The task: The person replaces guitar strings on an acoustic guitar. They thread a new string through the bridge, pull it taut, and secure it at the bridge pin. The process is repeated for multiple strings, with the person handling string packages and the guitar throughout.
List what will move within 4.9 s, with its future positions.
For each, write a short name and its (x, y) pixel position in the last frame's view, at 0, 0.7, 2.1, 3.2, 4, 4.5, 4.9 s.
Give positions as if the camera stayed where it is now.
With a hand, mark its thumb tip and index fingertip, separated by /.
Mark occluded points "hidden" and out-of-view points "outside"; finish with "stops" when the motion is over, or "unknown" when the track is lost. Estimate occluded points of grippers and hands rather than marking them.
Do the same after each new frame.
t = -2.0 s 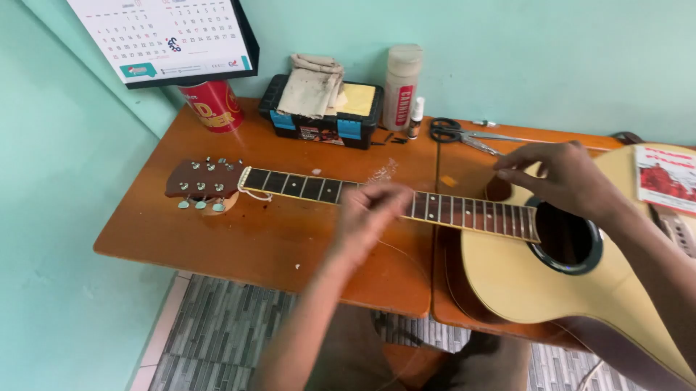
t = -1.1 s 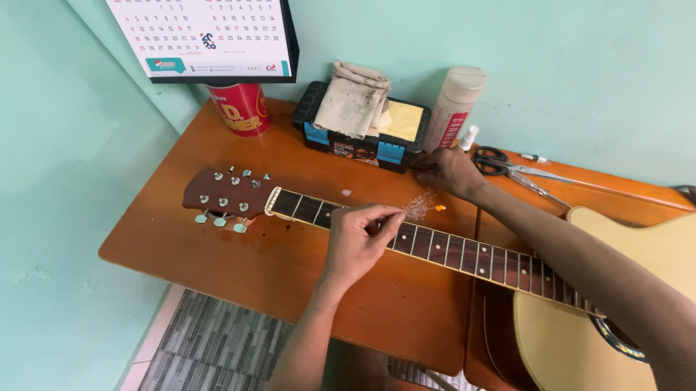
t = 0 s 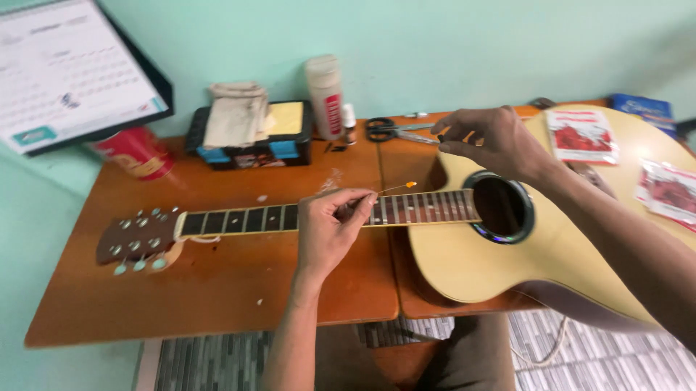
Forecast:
guitar string with yellow tag: (375, 194) (549, 164) (562, 164) (568, 172) stops
black bridge pin: (439, 139) (613, 164) (585, 181) (585, 191) (603, 184) (584, 186) (579, 184)
left hand: (373, 197)/(378, 198) (551, 163)/(546, 164) (564, 165)/(564, 165) (570, 172)/(571, 168) (565, 171)/(564, 167) (566, 170)/(568, 166) (567, 173)/(572, 168)
right hand: (442, 148)/(439, 131) (636, 171)/(612, 163) (585, 184)/(584, 178) (584, 196)/(583, 186) (609, 180)/(613, 172) (585, 189)/(586, 177) (582, 191)/(582, 180)

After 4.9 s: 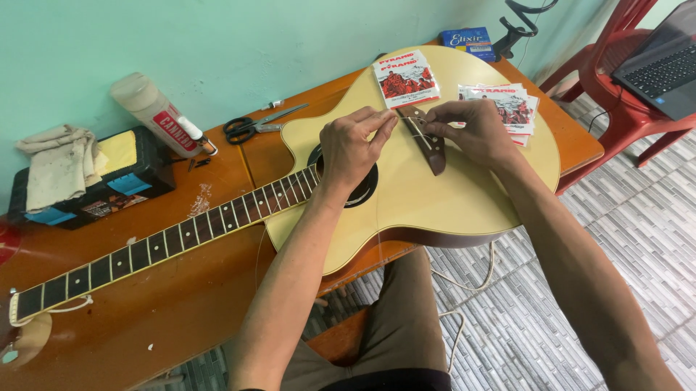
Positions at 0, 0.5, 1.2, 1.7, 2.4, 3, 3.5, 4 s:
guitar string with yellow tag: (395, 116) (393, 113) (392, 113) (391, 114) (392, 112) (401, 116) (407, 119) (412, 122)
black bridge pin: (423, 125) (430, 122) (438, 123) (433, 127) (428, 130) stops
left hand: (393, 119)/(399, 113) (391, 115)/(396, 110) (390, 114)/(393, 109) (391, 115)/(394, 110) (391, 114)/(395, 111) (400, 120)/(401, 115) (400, 120)/(406, 119) (407, 121)/(412, 119)
right hand: (428, 130)/(425, 120) (429, 127)/(427, 116) (435, 125)/(437, 113) (435, 124)/(434, 114) (433, 128)/(432, 124) (435, 123)/(430, 129) (436, 123)/(431, 133) (435, 130)/(432, 135)

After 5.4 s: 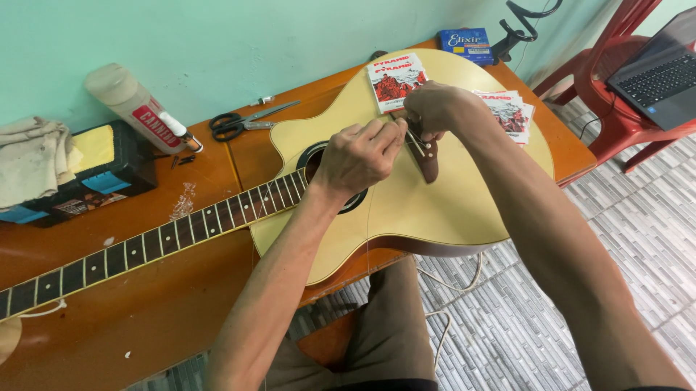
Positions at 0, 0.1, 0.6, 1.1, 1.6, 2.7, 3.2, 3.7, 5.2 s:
guitar string with yellow tag: (403, 125) (404, 125) (401, 125) (406, 122) (399, 122) (203, 216) (276, 199) (340, 158) (358, 160)
left hand: (399, 131)/(405, 122) (394, 133)/(400, 122) (386, 132)/(399, 123) (390, 131)/(406, 122) (382, 130)/(398, 121) (211, 217)/(218, 216) (282, 215)/(280, 178) (350, 127)/(355, 129) (352, 142)/(356, 146)
right hand: (425, 137)/(416, 125) (427, 137)/(416, 126) (425, 143)/(413, 124) (426, 148)/(428, 128) (422, 146)/(428, 132) (426, 141)/(430, 129) (422, 142)/(427, 129) (436, 128)/(437, 121) (524, 112)/(527, 112)

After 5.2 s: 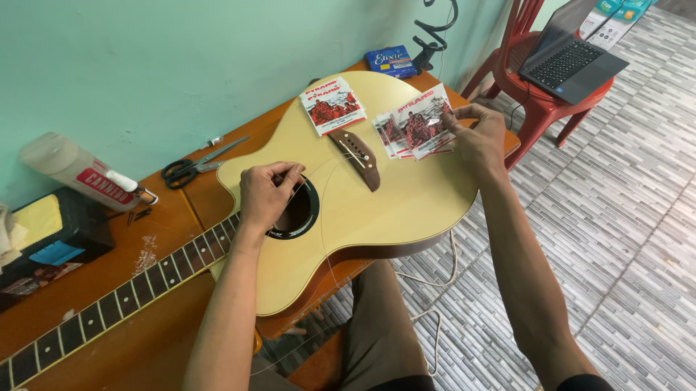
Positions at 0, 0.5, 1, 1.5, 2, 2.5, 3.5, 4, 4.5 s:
guitar string with yellow tag: (304, 180) (301, 180) (274, 210) stops
red and white Pyramid string packet: (425, 122) (422, 93) (336, 104) (329, 109) (332, 118) (329, 127) (303, 119) (305, 122) (239, 107)
coiled guitar string with orange tag: hidden hidden hidden hidden hidden hidden (332, 107) (336, 111) (375, 87)
left hand: (299, 166)/(304, 169) (298, 165)/(303, 168) (292, 157)/(296, 155) (317, 130)/(315, 124) (312, 137)/(311, 132) (305, 132)/(306, 126) (308, 136)/(300, 128) (313, 137)/(304, 132) (252, 127)/(247, 125)
right hand: (444, 112)/(447, 112) (444, 86)/(446, 92) (352, 112)/(368, 90) (345, 123)/(345, 72) (356, 111)/(367, 50) (366, 133)/(357, 69) (348, 118)/(353, 84) (350, 112)/(366, 82) (382, 84)/(384, 73)

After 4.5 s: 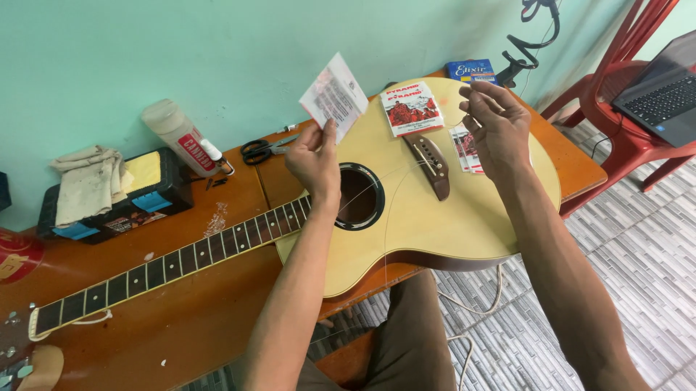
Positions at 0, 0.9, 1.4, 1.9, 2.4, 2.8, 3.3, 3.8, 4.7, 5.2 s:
red and white Pyramid string packet: (335, 99) (428, 95) (403, 111) (394, 121) stops
coiled guitar string with orange tag: (462, 98) hidden hidden hidden (431, 119) (402, 124) (389, 124) (395, 129) (382, 137) (388, 137)
left hand: (335, 120)/(330, 117) (350, 153)/(366, 122) (355, 156)/(368, 139) (354, 154)/(369, 140) (384, 145)/(398, 140) (396, 151)/(396, 145) (364, 129)/(358, 109) (369, 128)/(376, 127) (340, 120)/(360, 116) (366, 127)/(378, 125)
right hand: (471, 96)/(474, 85) (459, 95)/(457, 93) (426, 95)/(434, 91) (484, 68)/(476, 60) (444, 97)/(432, 80) (428, 109)/(419, 97) (409, 123)/(409, 103) (417, 116)/(418, 103) (408, 126)/(411, 110) (400, 125)/(398, 109)

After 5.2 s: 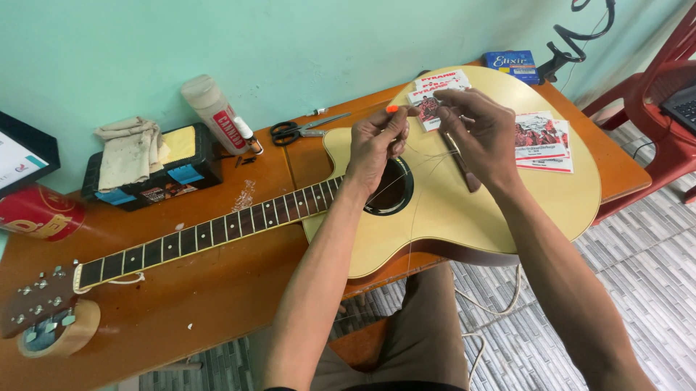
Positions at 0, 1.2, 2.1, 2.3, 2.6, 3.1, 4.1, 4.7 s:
coiled guitar string with orange tag: (426, 122) (427, 122) (441, 109) (432, 97) (421, 119) (421, 128) (430, 131) (430, 132)
left hand: (404, 111)/(416, 109) (402, 106)/(408, 100) (407, 113)/(419, 108) (414, 127)/(421, 110) (398, 108)/(404, 91) (399, 106)/(405, 100) (415, 115)/(419, 107) (415, 118)/(422, 105)
right hand: (440, 110)/(440, 93) (450, 105)/(451, 85) (463, 97)/(466, 90) (455, 100)/(473, 79) (443, 110)/(450, 98) (443, 118)/(438, 116) (438, 116)/(437, 105) (446, 110)/(452, 77)

